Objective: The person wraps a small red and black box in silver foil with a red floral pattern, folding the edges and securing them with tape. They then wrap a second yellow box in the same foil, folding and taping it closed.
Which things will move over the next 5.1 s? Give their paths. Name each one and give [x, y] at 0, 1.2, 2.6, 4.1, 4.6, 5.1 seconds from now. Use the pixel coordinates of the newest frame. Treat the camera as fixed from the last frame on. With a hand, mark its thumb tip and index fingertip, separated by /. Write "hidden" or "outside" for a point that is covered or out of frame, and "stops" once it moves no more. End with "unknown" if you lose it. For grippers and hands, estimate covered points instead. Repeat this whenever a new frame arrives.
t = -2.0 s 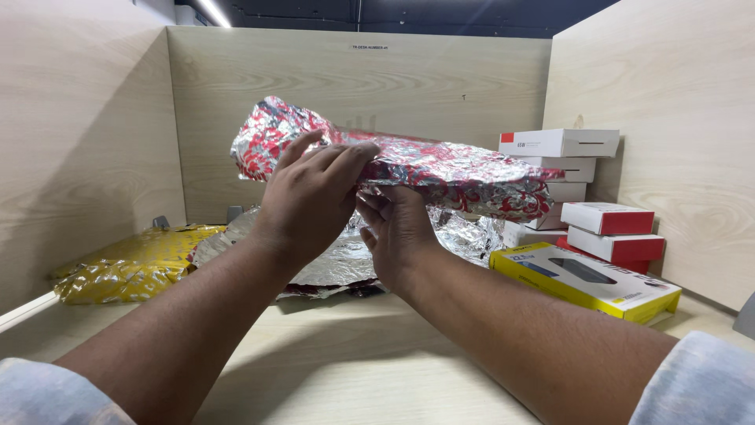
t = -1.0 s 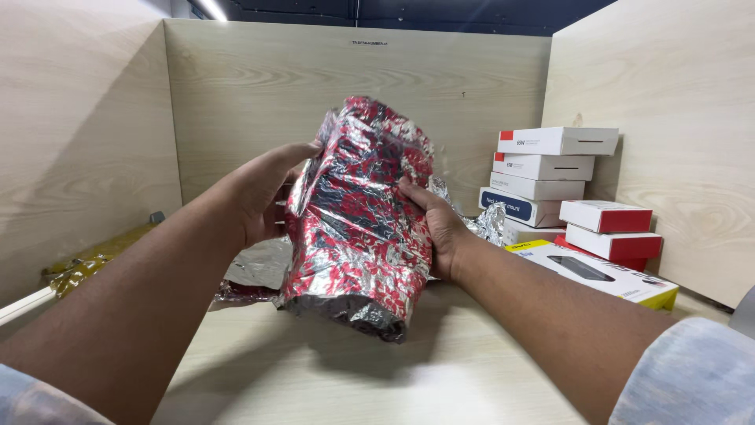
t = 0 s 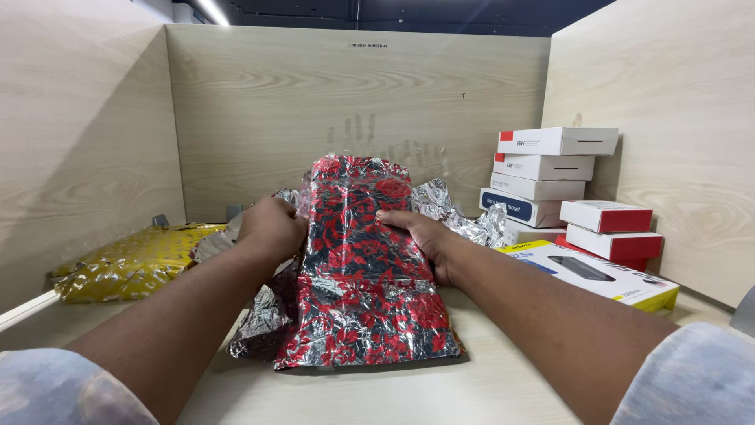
box wrapped in red floral foil: [360, 262] [352, 231] [331, 229] [329, 239] [327, 233] [329, 232]
left hand: [302, 222]/[297, 226] [304, 175]/[303, 185] [337, 180]/[349, 168] [337, 192]/[336, 183] [331, 189]/[331, 179] [319, 189]/[321, 180]
right hand: [379, 213]/[367, 231] [379, 196]/[394, 216] [359, 190]/[359, 169] [385, 179]/[389, 173] [433, 172]/[438, 180] [423, 191]/[427, 198]

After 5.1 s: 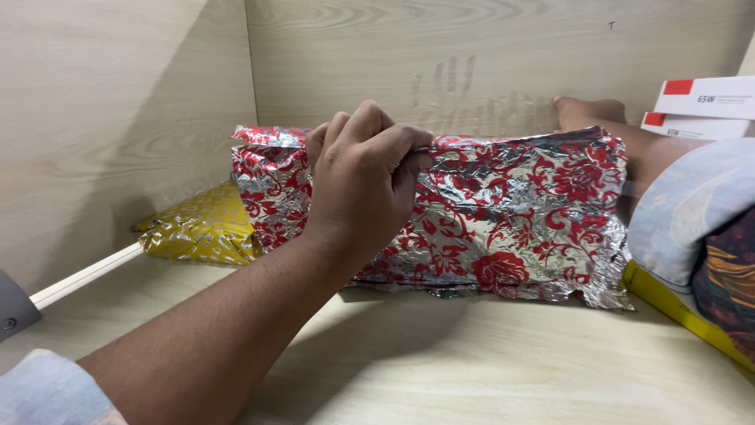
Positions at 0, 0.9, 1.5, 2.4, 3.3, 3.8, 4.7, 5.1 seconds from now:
box wrapped in red floral foil: [431, 215] [421, 218] [418, 228] stops
piece of clear tape: hidden hidden [465, 82] [444, 128] [446, 118] [439, 150] [451, 172] hidden
left hand: [423, 157]/[428, 146] [416, 158]/[420, 148] [429, 171]/[430, 158] [417, 166]/[424, 160] [418, 174]/[422, 168] [425, 169]/[423, 160] [448, 166]/[435, 161] [454, 181]/[440, 155]
right hand: [534, 161]/[539, 170] [575, 108]/[568, 120] [493, 51]/[475, 64] [458, 116]/[460, 105] [467, 105]/[468, 92] [465, 137]/[457, 127] [476, 197]/[471, 193] [474, 183]/[456, 119]

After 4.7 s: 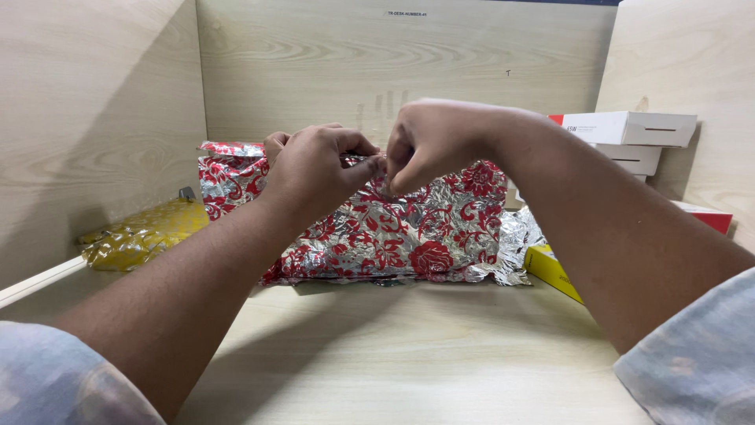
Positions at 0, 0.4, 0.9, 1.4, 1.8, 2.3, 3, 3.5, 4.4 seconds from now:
box wrapped in red floral foil: [360, 218] [362, 219] [398, 138] [378, 158] [352, 112] [389, 100] [366, 145] [382, 156] [384, 168]
left hand: [381, 167]/[370, 164] [385, 179]/[374, 159] [335, 130]/[242, 105] [315, 133]/[308, 155] [299, 127]/[306, 147] [264, 98]/[307, 158] [331, 95]/[298, 76] [360, 97]/[321, 51] [418, 50]/[406, 43]
right hand: [402, 189]/[399, 188] [401, 180]/[386, 132] [427, 97]/[434, 109] [441, 133]/[410, 121] [465, 166]/[437, 68] [419, 55]/[414, 39] [413, 52]/[391, 46] [451, 3]/[447, 16] [430, 17]/[423, 24]

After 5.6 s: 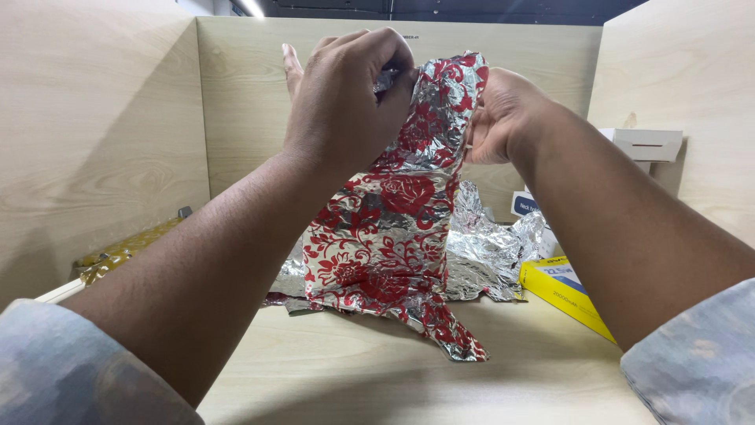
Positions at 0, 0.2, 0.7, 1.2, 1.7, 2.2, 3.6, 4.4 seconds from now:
box wrapped in red floral foil: [383, 195] [378, 185] [389, 193] [388, 192] [389, 194] [386, 195] [391, 207] [393, 215]
piece of clear tape: hidden hidden hidden [486, 318] [505, 348] [528, 348] stops
left hand: [410, 74]/[402, 72] [371, 49]/outside [356, 136]/[343, 117] [351, 134]/[337, 126] [354, 135]/[337, 126] [349, 120]/[335, 114] [388, 122]/[330, 88] [386, 114]/[311, 29]
right hand: [454, 70]/[427, 84] [461, 67]/[434, 86] [490, 211]/[491, 228] [484, 313]/[486, 318] [507, 346]/[503, 340] [482, 214]/[483, 186] [429, 116]/[458, 100] [421, 120]/[418, 96]

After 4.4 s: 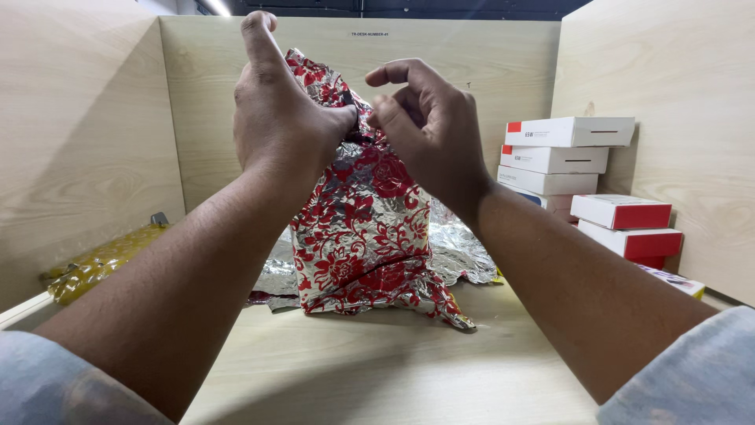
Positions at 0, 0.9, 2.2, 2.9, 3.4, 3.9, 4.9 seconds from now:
box wrapped in red floral foil: [362, 203] [364, 202] [366, 211] [362, 216] [363, 217] stops
left hand: [349, 103]/[266, 17] [304, 100]/[279, 76] [342, 122]/[321, 122] [353, 132]/[344, 139] [344, 128]/[340, 117] [340, 140]/[339, 137] [354, 148]/[314, 118]
right hand: [384, 107]/[379, 83] [368, 132]/[374, 132] [370, 131]/[376, 138] [371, 134]/[373, 133] [382, 124]/[365, 104] [383, 151]/[362, 142] [384, 178]/[371, 173]

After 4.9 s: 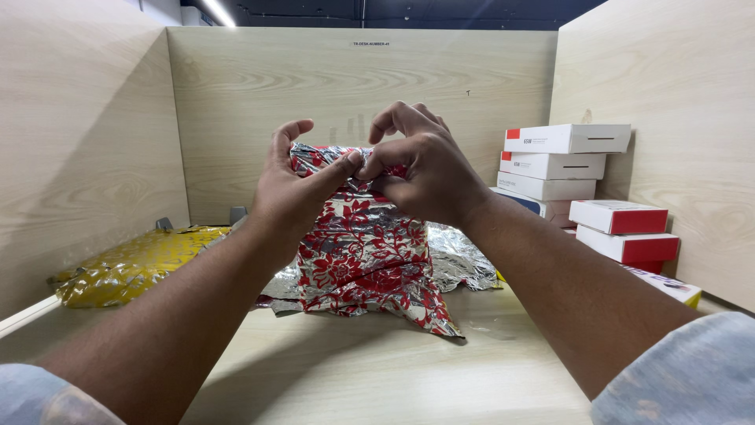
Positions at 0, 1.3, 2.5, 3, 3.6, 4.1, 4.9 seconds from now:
piece of clear tape: [487, 327] [487, 327] [479, 315] [405, 154] [356, 168] [351, 187] hidden
left hand: [353, 157]/[313, 127] [355, 167]/[308, 139] [353, 167]/[315, 150] [354, 173]/[312, 129] [352, 177]/[321, 139] [348, 183]/[325, 147] [344, 184]/[322, 151]
right hand: [382, 186]/[369, 181] [478, 304]/[506, 309] [487, 313]/[488, 304] [419, 157]/[419, 152] [366, 168]/[370, 164] [360, 190]/[366, 188] [372, 214]/[365, 205]

